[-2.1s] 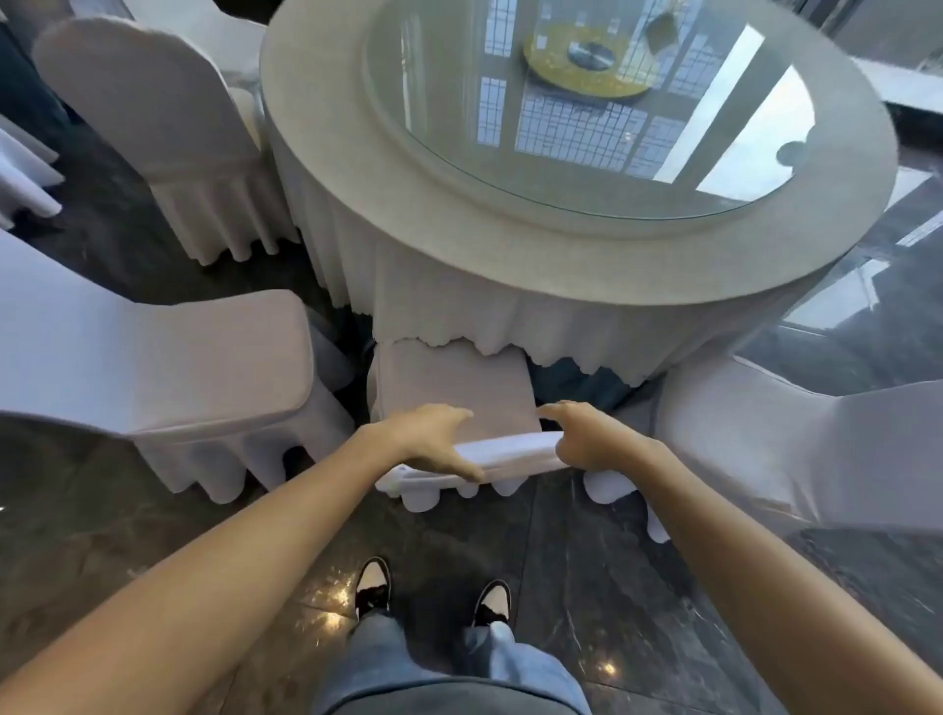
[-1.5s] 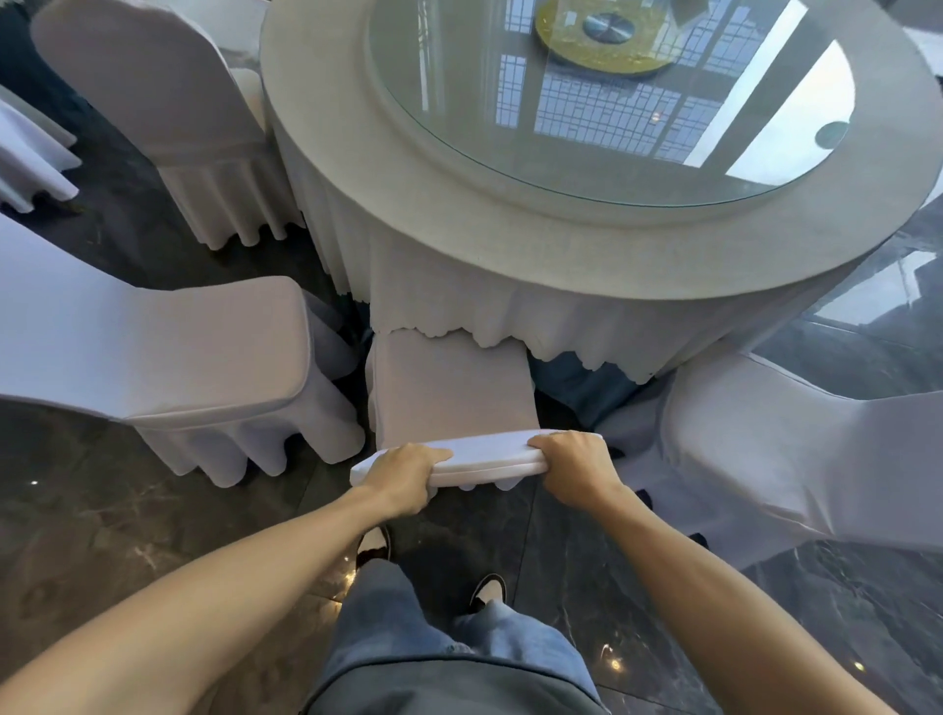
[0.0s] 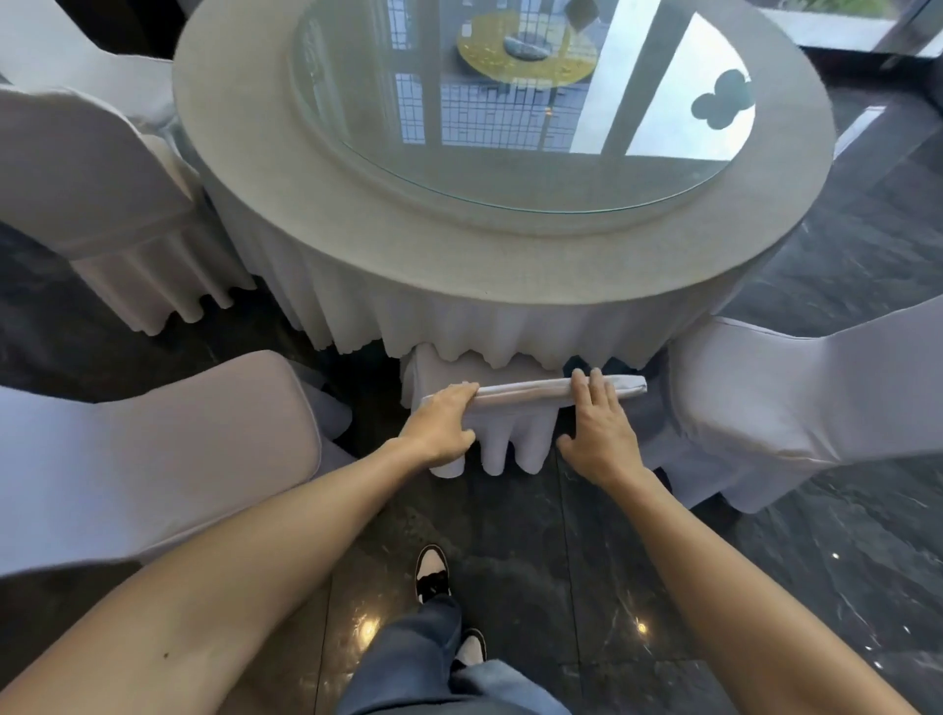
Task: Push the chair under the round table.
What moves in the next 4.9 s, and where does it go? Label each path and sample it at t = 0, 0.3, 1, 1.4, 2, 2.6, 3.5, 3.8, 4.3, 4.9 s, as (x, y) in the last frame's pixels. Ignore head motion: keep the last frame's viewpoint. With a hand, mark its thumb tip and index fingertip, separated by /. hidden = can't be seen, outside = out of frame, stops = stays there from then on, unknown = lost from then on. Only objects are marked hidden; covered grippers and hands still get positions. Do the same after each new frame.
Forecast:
white covered banquet chair: (155, 460) (155, 460) (155, 460) (155, 460) (140, 460) (198, 429) (267, 365) (253, 358) (247, 335) (225, 316)
left hand: (468, 432)/(476, 387) (394, 465)/(405, 419) outside outside outside outside (98, 385)/(138, 376) (87, 385)/(118, 381) (120, 358)/(157, 350) (154, 345)/(184, 334)
right hand: (567, 442)/(580, 377) (499, 468)/(513, 422) (8, 485)/(49, 410) outside outside outside (255, 410)/(258, 402) (233, 414)/(234, 411) (267, 382)/(261, 375) (270, 369)/(263, 348)

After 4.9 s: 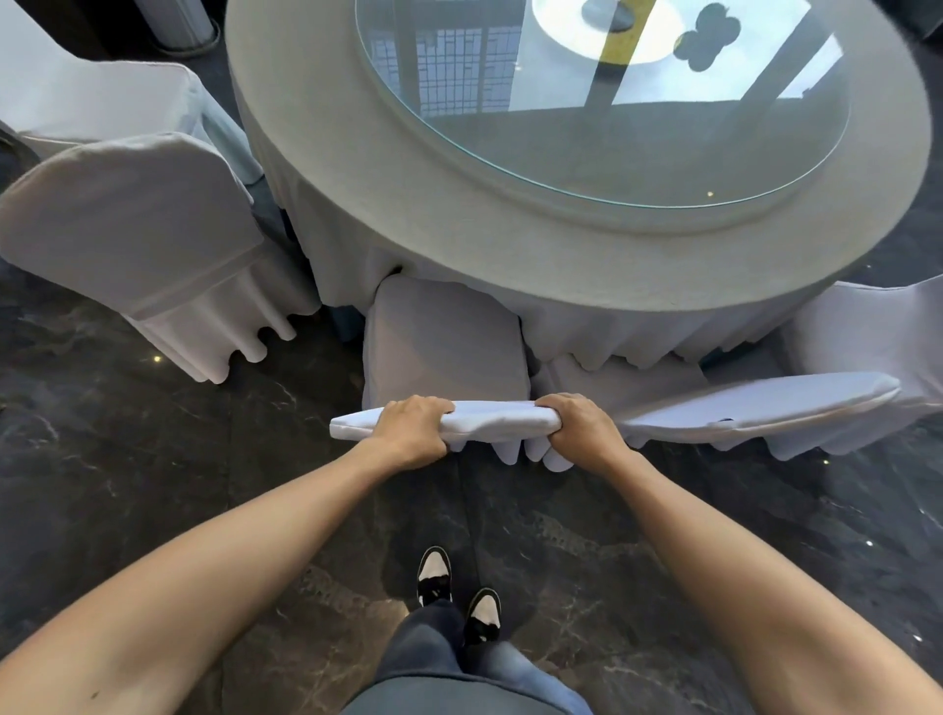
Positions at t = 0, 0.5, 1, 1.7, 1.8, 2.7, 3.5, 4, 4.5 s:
white covered banquet chair: (670, 405) (670, 405) (653, 402) (627, 412) stops
white covered banquet chair: (446, 380) (445, 381) (466, 385) stops
white covered banquet chair: (869, 339) (869, 339) (869, 339) (869, 339) (869, 339) (869, 339) outside outside outside
left hand: (438, 438)/(452, 416) (501, 429)/(502, 418) (745, 407)/(738, 381) outside outside outside outside outside outside
right hand: (559, 439)/(532, 415) (589, 428)/(574, 403) (854, 409)/(841, 378) outside outside outside outside outside outside

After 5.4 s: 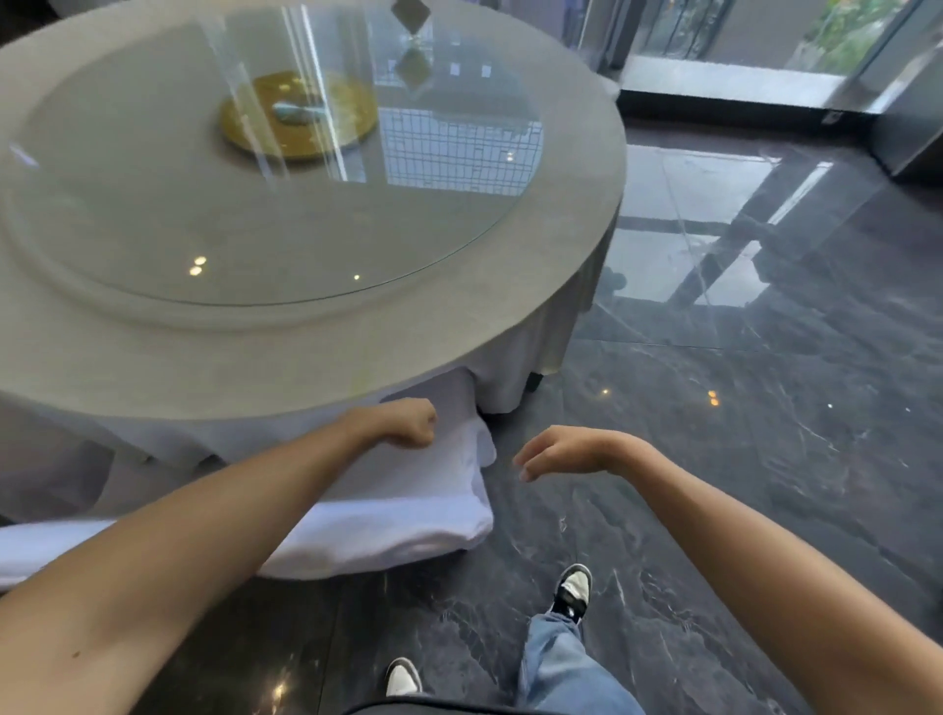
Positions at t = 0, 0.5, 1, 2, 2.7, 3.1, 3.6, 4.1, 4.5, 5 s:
left hand: (418, 434)/(412, 440) (669, 306)/(639, 278) (728, 203)/(708, 177) (709, 41)/(689, 48) outside outside outside outside outside outside
right hand: (526, 477)/(517, 469) (727, 326)/(719, 303) (758, 211)/(762, 186) (734, 49)/(725, 53) outside outside outside outside outside outside

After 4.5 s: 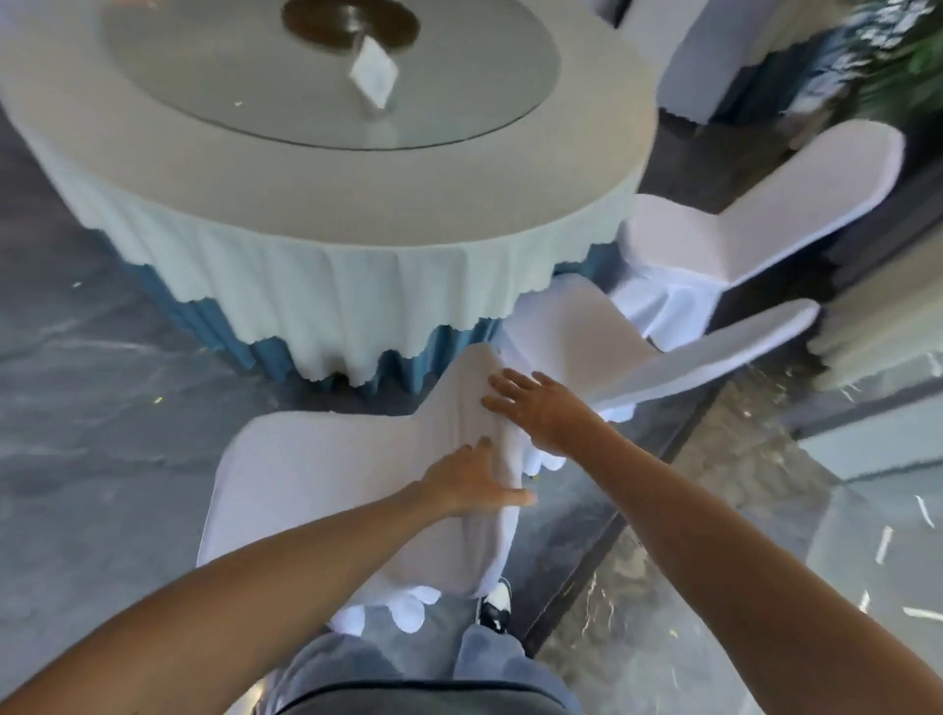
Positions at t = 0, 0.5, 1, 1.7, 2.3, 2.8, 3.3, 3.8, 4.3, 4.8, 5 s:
white covered banquet chair: (390, 479) (367, 495) (369, 451) (415, 371) (418, 373) (415, 388) stops
white covered banquet chair: (619, 361) (619, 361) (619, 361) (619, 361) (619, 361) (619, 361) (622, 346) (577, 320) (565, 312) (566, 302) (566, 302)
left hand: (542, 497)/(489, 443) (512, 504)/(475, 443) (476, 478)/(466, 419) (460, 371)/(491, 345) (524, 345)/(515, 322) (749, 361)/(701, 330) (748, 351)/(747, 328) (685, 287)/(689, 268) (682, 258)/(674, 255) (804, 202)/(782, 191) (837, 188)/(813, 172)
right hand: (531, 419)/(486, 391) (504, 431)/(485, 424) (503, 410)/(494, 400) (516, 349)/(515, 343) (555, 334)/(537, 318) (748, 306)/(720, 286) (792, 325)/(761, 310) (733, 259)/(713, 260) (708, 245)/(692, 241) (830, 186)/(809, 174) (869, 171)/(852, 151)

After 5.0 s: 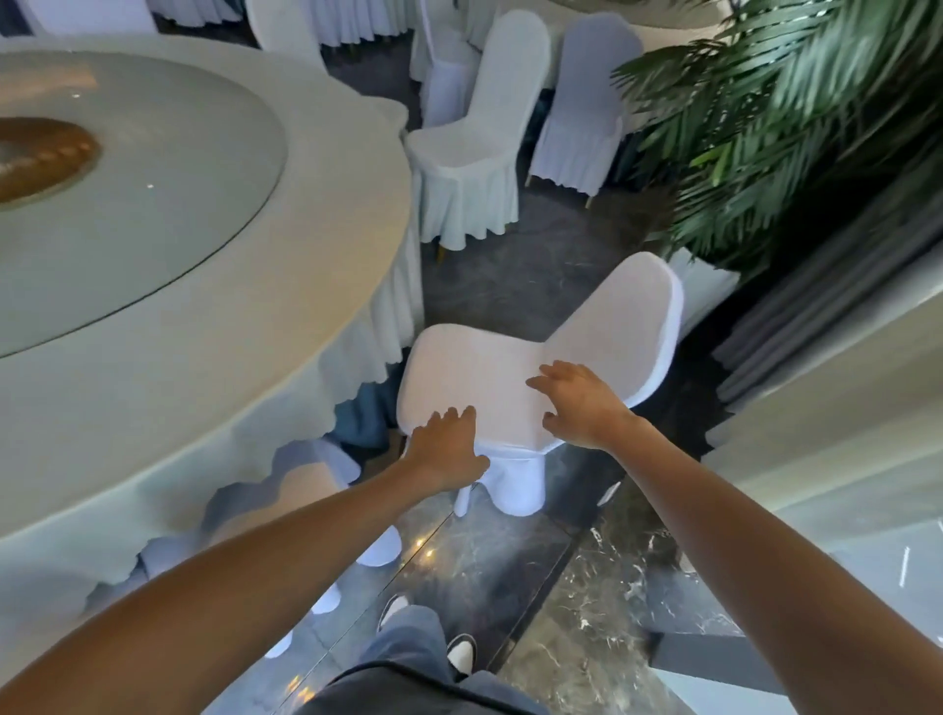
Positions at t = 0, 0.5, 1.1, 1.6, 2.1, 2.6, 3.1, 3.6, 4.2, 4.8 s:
white covered banquet chair: (530, 376) (530, 376) (530, 376) (530, 400) (477, 384) (412, 391) (417, 405) (424, 417) stops
left hand: (491, 449)/(474, 408) (633, 359)/(593, 319) (689, 333)/(643, 310) (677, 334)/(646, 301) (594, 309)/(567, 284) (462, 348)/(464, 321) (454, 362)/(456, 336) (470, 265)/(449, 262) (509, 165)/(486, 168) (507, 88)/(495, 88)
right hand: (552, 409)/(533, 371) (651, 330)/(625, 290) (688, 310)/(656, 288) (662, 286)/(631, 279) (597, 277)/(576, 274) (496, 321)/(475, 320) (496, 330)/(481, 334) (516, 242)/(501, 252) (529, 154)/(520, 158) (538, 86)/(534, 90)

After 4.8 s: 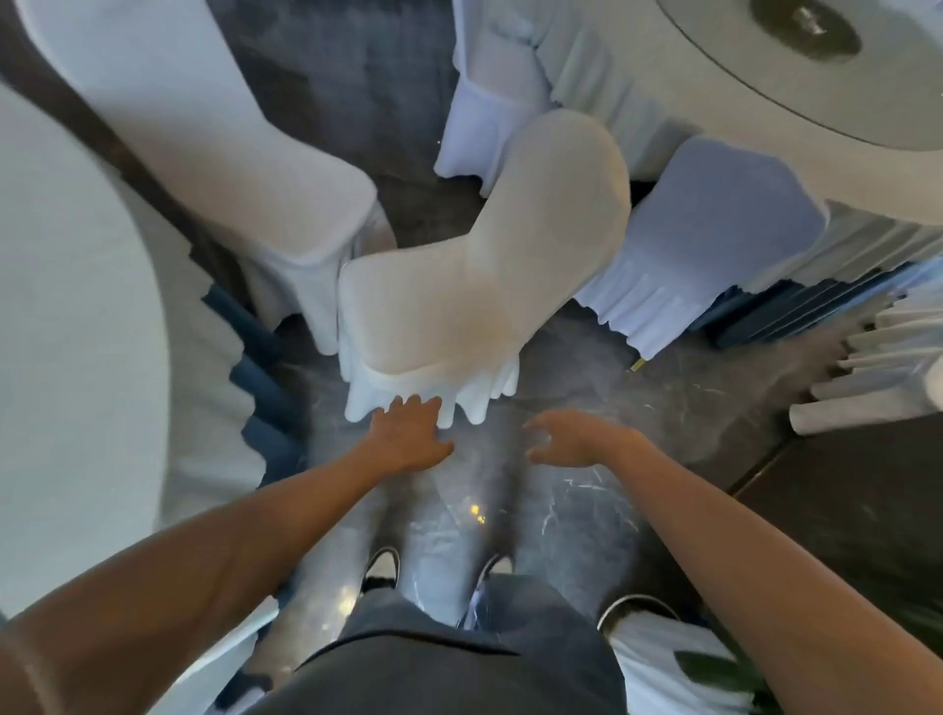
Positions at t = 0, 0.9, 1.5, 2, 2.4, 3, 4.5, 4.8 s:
white covered banquet chair: (464, 288) (461, 297) (455, 310) (426, 316) (382, 323) (327, 335) (336, 368) (336, 368)
left hand: (456, 436)/(441, 396) (628, 174)/(570, 158) (622, 163)/(577, 141) (574, 158)/(545, 138) (506, 160)/(479, 143) (439, 165)/(409, 155) (345, 110)/(319, 128) (239, 21)/(201, 33)
right hand: (533, 446)/(531, 418) (611, 152)/(589, 128) (585, 140)/(566, 150) (546, 131)/(539, 134) (477, 121)/(472, 128) (416, 138)/(412, 143) (308, 71)/(289, 92) outside

